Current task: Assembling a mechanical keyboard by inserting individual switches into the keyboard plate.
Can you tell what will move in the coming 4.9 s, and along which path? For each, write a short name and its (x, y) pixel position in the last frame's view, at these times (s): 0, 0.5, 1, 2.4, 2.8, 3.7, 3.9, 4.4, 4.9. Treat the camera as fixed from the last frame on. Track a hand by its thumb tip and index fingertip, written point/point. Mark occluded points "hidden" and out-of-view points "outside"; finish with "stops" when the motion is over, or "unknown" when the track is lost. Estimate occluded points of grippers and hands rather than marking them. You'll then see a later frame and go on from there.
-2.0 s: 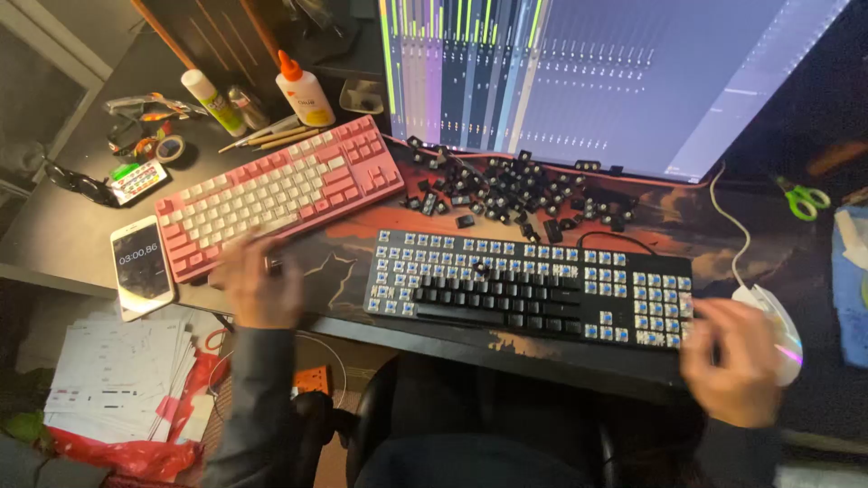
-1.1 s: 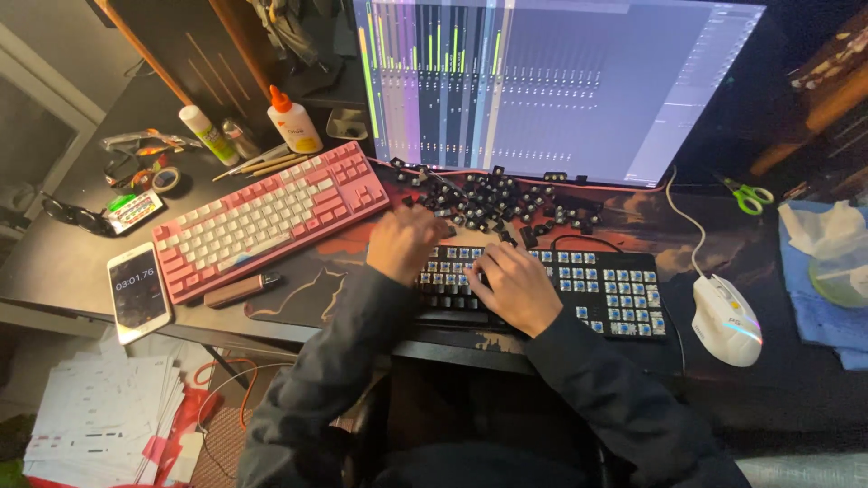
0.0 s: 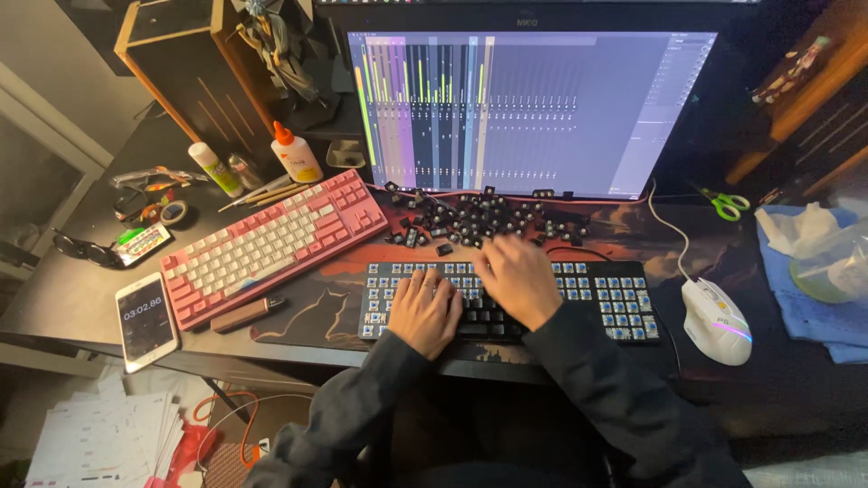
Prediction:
white wired mouse: (716, 323) (716, 323) (716, 323) (716, 323) (716, 323) (716, 323) (716, 323) (706, 308) (701, 312)
left hand: (459, 292)/(446, 299) (468, 283)/(453, 286) (470, 282)/(454, 289) (482, 305)/(473, 297) (486, 294)/(467, 295) (476, 293)/(464, 297) (482, 285)/(464, 289) (480, 284)/(469, 284) (468, 253)/(449, 264)
right hand: (477, 256)/(490, 263) (476, 268)/(494, 283) (470, 271)/(489, 282) (493, 269)/(513, 286) (494, 270)/(515, 284) (598, 251)/(597, 243) (700, 307)/(713, 265) (698, 307)/(698, 280) (692, 311)/(691, 284)

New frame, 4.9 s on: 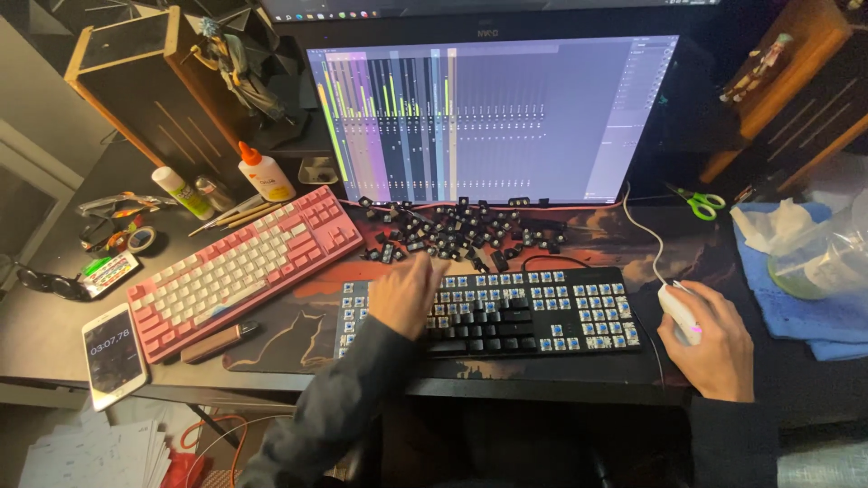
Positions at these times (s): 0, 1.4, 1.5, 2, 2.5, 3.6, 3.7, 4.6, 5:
left hand: (443, 268)/(425, 280) (465, 326)/(454, 305) (464, 325)/(453, 306) (464, 326)/(452, 309) (476, 309)/(453, 298) (463, 300)/(448, 296) (450, 295)/(445, 288) (262, 282)/(241, 271) (223, 330)/(202, 306)

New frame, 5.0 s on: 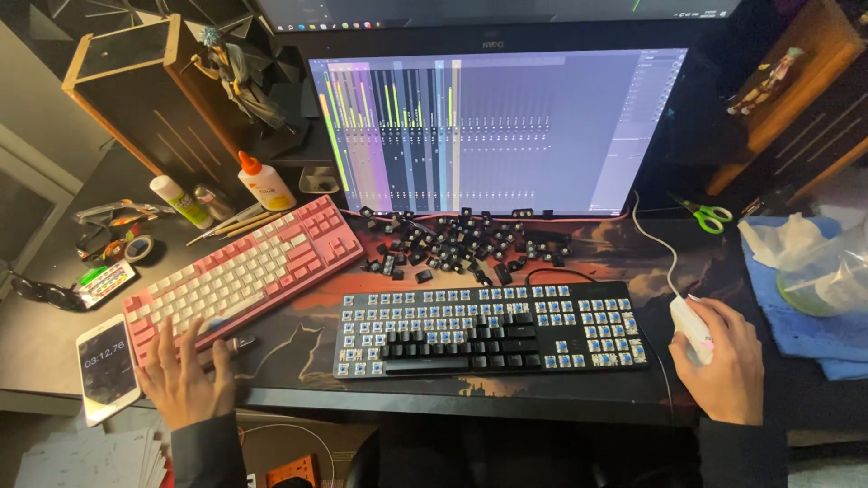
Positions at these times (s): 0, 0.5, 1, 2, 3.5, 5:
left hand: (220, 344)/(200, 319) (216, 352)/(195, 322) (220, 350)/(204, 329) (221, 348)/(217, 327) stops
right hand: (684, 338)/(688, 304) (690, 336)/(686, 307) (692, 335)/(715, 308) (689, 340)/(695, 303) (686, 334)/(685, 306) (689, 337)/(696, 304)

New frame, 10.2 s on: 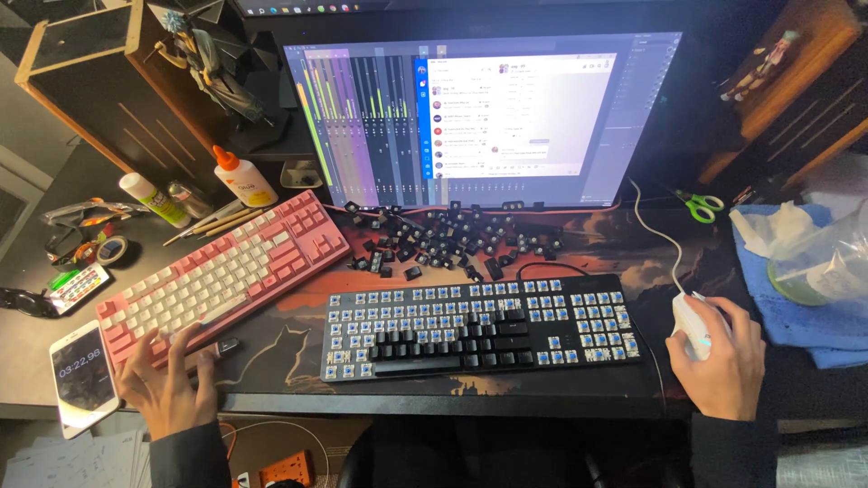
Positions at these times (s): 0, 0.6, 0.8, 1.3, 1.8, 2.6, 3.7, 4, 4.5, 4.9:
white wired mouse: (693, 325) (691, 326) (687, 324) (690, 321) (688, 322) (685, 300) (682, 329) (679, 333) (678, 333) (694, 332)
right hand: (686, 337)/(686, 300) (684, 336)/(681, 302) (680, 333)/(692, 294) (681, 328)/(699, 299) (678, 333)/(687, 296) (653, 294)/(662, 267) (678, 338)/(674, 302) (676, 341)/(669, 307) (674, 343)/(671, 303) (687, 340)/(687, 305)

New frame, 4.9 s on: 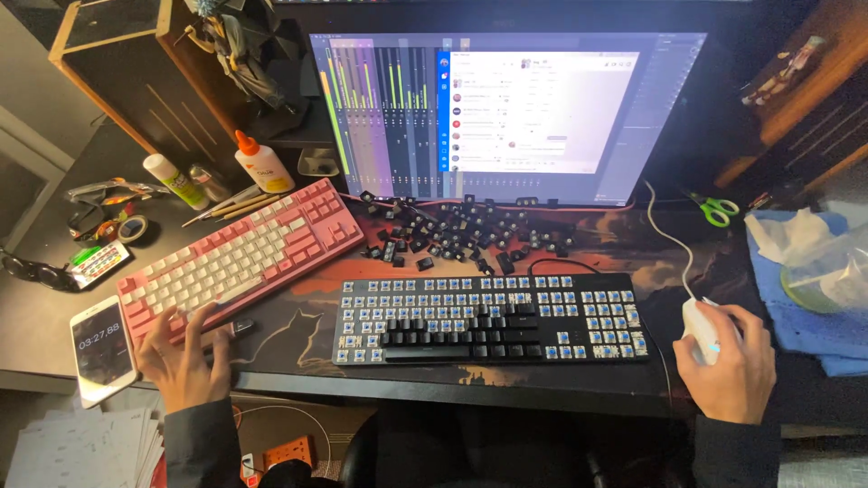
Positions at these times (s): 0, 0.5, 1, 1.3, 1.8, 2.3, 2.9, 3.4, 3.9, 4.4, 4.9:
left hand: (221, 332)/(214, 310) (220, 332)/(204, 304) (211, 314)/(187, 295) (197, 304)/(179, 292) (199, 307)/(187, 301) (203, 305)/(170, 285) (208, 299)/(187, 273) (209, 303)/(178, 288) (204, 305)/(177, 293) (206, 306)/(167, 287) (204, 315)/(148, 290)
right hand: (695, 340)/(698, 305) (701, 342)/(701, 310) (702, 343)/(710, 301) (611, 283)/(601, 258) (264, 283)/(248, 262) (236, 279)/(241, 270) (236, 285)/(239, 257) (237, 288)/(234, 250) (234, 295)/(236, 273) (243, 293)/(228, 265) (237, 286)/(213, 255)

